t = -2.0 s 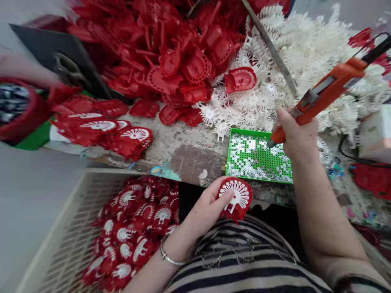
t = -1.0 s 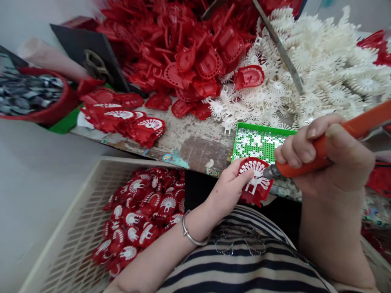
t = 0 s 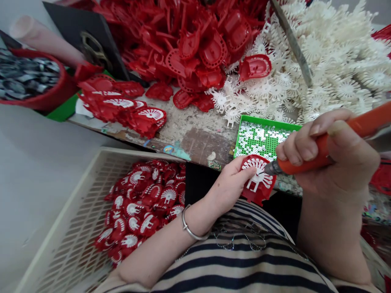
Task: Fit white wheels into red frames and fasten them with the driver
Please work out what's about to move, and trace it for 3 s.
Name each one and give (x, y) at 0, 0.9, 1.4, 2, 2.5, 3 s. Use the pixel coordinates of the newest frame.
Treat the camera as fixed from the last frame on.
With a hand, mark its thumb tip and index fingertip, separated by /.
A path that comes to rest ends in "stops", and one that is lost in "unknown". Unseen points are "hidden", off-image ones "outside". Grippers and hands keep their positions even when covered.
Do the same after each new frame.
orange electric driver: hidden hidden hidden (293, 149) (288, 157) (290, 159)
red plastic frame: (258, 179) (257, 180) (256, 179) (254, 181) (256, 185) (256, 188)
white pronged fan wheel: (258, 173) (256, 172) (255, 172) (254, 174) (256, 180) (256, 182)
left hand: (261, 167)/(260, 165) (259, 168)/(260, 165) (257, 168)/(258, 167) (255, 169)/(255, 168) (257, 174)/(257, 172) (258, 176)/(258, 175)
right hand: (310, 121)/(327, 136) (297, 130)/(314, 142) (294, 131)/(318, 141) (286, 133)/(302, 141) (283, 140)/(299, 149) (283, 144)/(293, 151)

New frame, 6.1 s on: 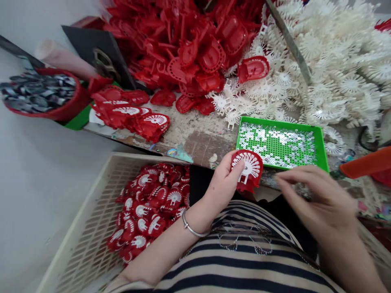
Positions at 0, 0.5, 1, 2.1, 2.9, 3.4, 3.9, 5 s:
red plastic frame: (247, 171) (245, 171) (238, 164) (234, 164) (246, 169) (247, 171) (247, 171) (249, 175)
white pronged fan wheel: (247, 165) (245, 166) (280, 135) hidden (246, 163) (247, 165) (247, 165) (250, 169)
left hand: (246, 161)/(245, 154) (244, 158)/(246, 155) (227, 144)/(235, 150) (230, 147)/(232, 149) (241, 155)/(245, 152) (240, 154)/(245, 153) (246, 160)/(246, 155) (250, 163)/(247, 158)
right hand: (271, 178)/(270, 177) (241, 177)/(247, 153) (280, 137)/(270, 138) (262, 159)/(269, 153) (255, 160)/(244, 151) (244, 176)/(252, 154) (245, 178)/(252, 156) unknown

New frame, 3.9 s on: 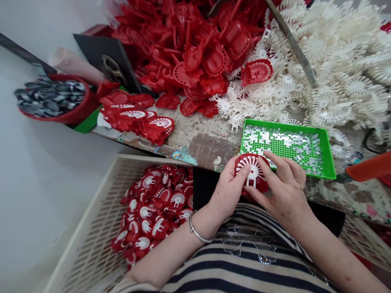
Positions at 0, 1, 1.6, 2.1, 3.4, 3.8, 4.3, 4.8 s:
orange electric driver: (373, 167) (373, 167) outside hidden (280, 91) (274, 92) (272, 90) (264, 82)
red plastic frame: (252, 174) (254, 178) (254, 176) (251, 178) (240, 178) (238, 178) (237, 174) (246, 173)
white pronged fan wheel: (252, 168) (255, 172) (255, 171) (251, 173) (240, 173) (239, 173) (237, 170) (247, 169)
left hand: (251, 163)/(250, 158) (255, 166)/(252, 161) (255, 165)/(253, 161) (252, 166)/(250, 160) (240, 167)/(240, 158) (239, 167)/(239, 158) (236, 164)/(237, 155) (246, 164)/(252, 153)

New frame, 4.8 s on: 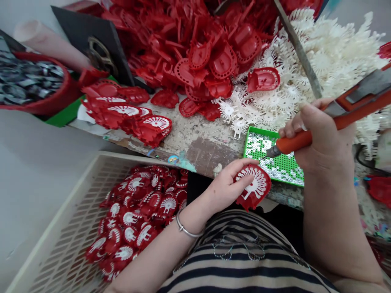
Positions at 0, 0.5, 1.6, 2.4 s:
red plastic frame: (253, 186) (267, 187) (264, 187) (264, 191)
white pronged fan wheel: (254, 182) (267, 183) (264, 180) (264, 185)
left hand: (254, 177)/(259, 165) (268, 178)/(279, 167) (265, 173)/(263, 160) (265, 178)/(265, 165)
right hand: (297, 106)/(311, 113) (335, 98)/(352, 111) (333, 139)/(355, 158) (320, 152)/(348, 167)

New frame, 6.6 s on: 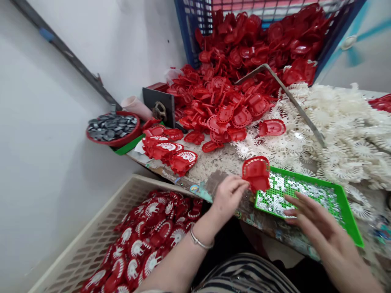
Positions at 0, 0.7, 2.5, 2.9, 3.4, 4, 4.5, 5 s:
red plastic frame: (256, 173) (269, 198) (257, 196) (269, 205) (272, 210) (268, 205) (269, 208) (220, 184)
white spoked wheel: hidden hidden hidden (269, 198) (272, 203) (268, 197) (268, 201) (221, 180)
left hand: (246, 184)/(251, 187) (274, 195)/(281, 191) (258, 197)/(252, 179) (272, 208)/(267, 186) (274, 213)/(271, 188) (263, 197)/(262, 186) (265, 201)/(264, 189) (219, 178)/(219, 169)
right hand: (292, 215)/(290, 191) (271, 227)/(277, 198) unknown

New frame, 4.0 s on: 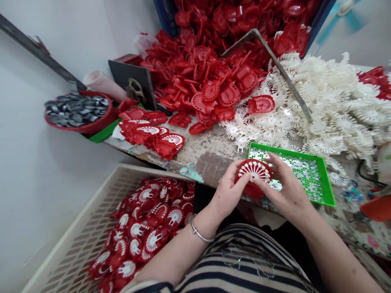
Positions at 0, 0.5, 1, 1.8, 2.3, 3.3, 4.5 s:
red plastic frame: (254, 178) (254, 181) (209, 164) (199, 164) stops
white spoked wheel: (254, 172) (254, 175) (209, 160) (201, 159) stops
red plastic frame: (261, 105) (261, 105) (261, 105) (257, 104) (275, 125) (246, 177) (238, 182)
left hand: (249, 172)/(249, 163) (251, 176)/(250, 165) (207, 158)/(207, 150) (220, 174)/(226, 167) (238, 167)/(243, 166) (241, 167)/(238, 160) (238, 171)/(235, 169)
right hand: (257, 177)/(264, 155) (255, 177)/(255, 168) (260, 186)/(253, 182) (252, 109)/(254, 103) (276, 127)/(269, 124) (287, 136)/(284, 133) (316, 114)/(322, 113)

